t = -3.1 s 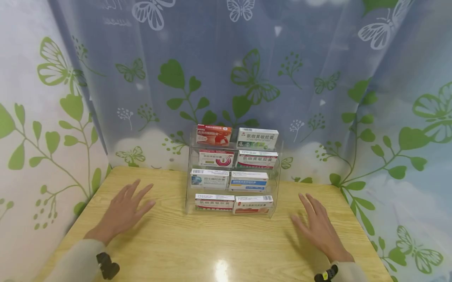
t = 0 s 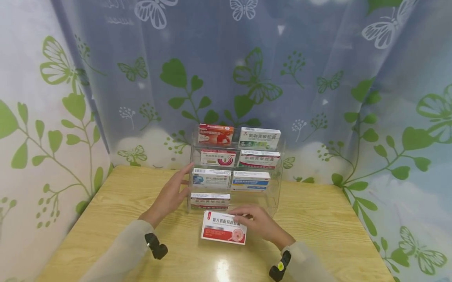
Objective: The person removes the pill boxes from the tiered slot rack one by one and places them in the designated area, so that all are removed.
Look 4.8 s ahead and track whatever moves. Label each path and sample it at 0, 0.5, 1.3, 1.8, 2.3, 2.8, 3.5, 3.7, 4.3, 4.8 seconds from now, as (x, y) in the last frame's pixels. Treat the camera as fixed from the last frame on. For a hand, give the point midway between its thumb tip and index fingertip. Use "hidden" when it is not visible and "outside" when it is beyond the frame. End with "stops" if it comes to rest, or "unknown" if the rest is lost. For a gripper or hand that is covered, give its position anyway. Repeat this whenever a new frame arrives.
white and red pill box with pink circle: (225, 228) (217, 234) stops
white pill box with magenta and green bands: (210, 201) (210, 201) (210, 201) (210, 201) (214, 201) (242, 200) (266, 238) (263, 238) (259, 239) (258, 238)
right hand: (231, 211) (223, 218) (232, 195) (226, 195) (227, 193) (256, 190) (277, 221) (274, 224) (269, 225) (271, 199)

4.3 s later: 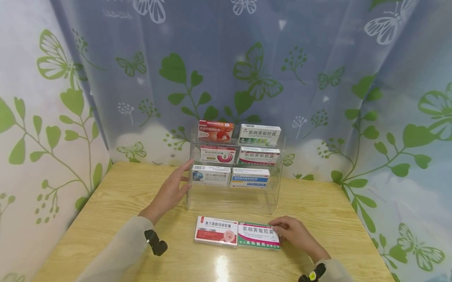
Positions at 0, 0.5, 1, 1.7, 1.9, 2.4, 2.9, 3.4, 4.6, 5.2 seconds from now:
white pill box with blue and yellow stripes: (250, 177) (250, 177) (250, 177) (252, 174) (252, 170) (236, 204) (220, 253) (212, 264) (212, 261) (211, 260)
right hand: (268, 222) (271, 196) (261, 174) (262, 169) (263, 167) (249, 193) (235, 235) (227, 245) (223, 256) (232, 201)

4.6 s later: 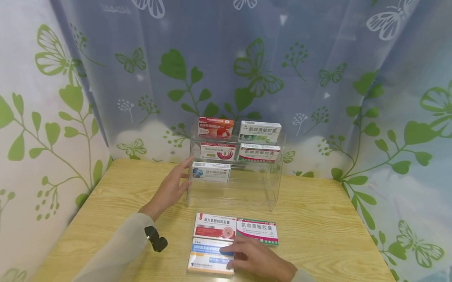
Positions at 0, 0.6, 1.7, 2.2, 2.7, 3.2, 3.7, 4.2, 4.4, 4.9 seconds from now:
white pill box with teal head graphic: (211, 172) (211, 172) (211, 173) (230, 173) (256, 207) (262, 249) (258, 262) stops
right hand: (223, 252) (232, 198) (226, 169) (246, 168) (272, 196) (278, 229) (273, 242) (273, 247) (273, 248) (282, 208)

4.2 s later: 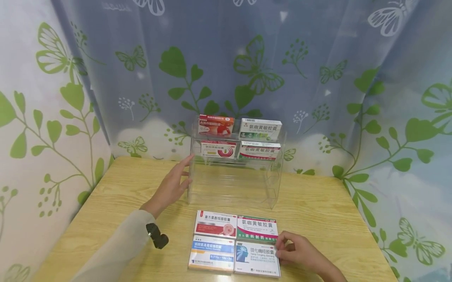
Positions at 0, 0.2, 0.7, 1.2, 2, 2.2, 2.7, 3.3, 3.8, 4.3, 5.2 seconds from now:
white pill box with magenta and green bands: (260, 151) (260, 151) (260, 151) (260, 151) (259, 152) (262, 147) (285, 153) (305, 206) (302, 231) (299, 230) (292, 230)
right hand: (273, 244) (273, 245) (283, 206) (275, 160) (271, 149) (273, 147) (299, 152) (315, 196) (308, 215) (304, 215) (272, 164)

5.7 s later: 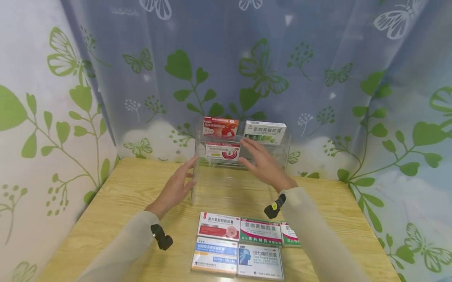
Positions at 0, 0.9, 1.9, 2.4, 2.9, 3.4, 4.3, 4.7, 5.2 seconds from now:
white pill box with magenta and green bands: (291, 234) (291, 234) (291, 234) (291, 234) (291, 234) (301, 233) stops
white pill box with red swirl: (222, 151) (234, 145) (307, 255) (303, 267) stops
right hand: (240, 149) (249, 142) (313, 237) (309, 248) (316, 231) (313, 224) (313, 211) (304, 164) (284, 129)

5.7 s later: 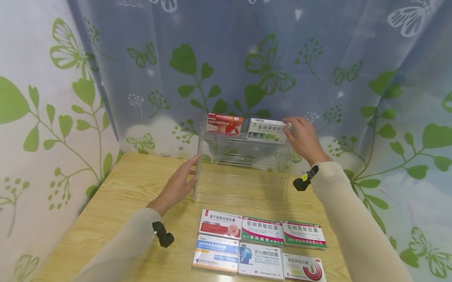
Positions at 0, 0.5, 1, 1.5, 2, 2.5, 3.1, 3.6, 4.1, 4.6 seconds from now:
white pill box with green picture: (268, 130) (271, 119) (321, 129) (343, 194) (348, 233) (345, 236) (343, 237) (339, 237) (339, 237) hidden
right hand: (281, 126) (286, 117) (337, 125) (354, 182) (353, 213) (346, 221) (348, 218) (336, 181) (299, 135) (254, 120)

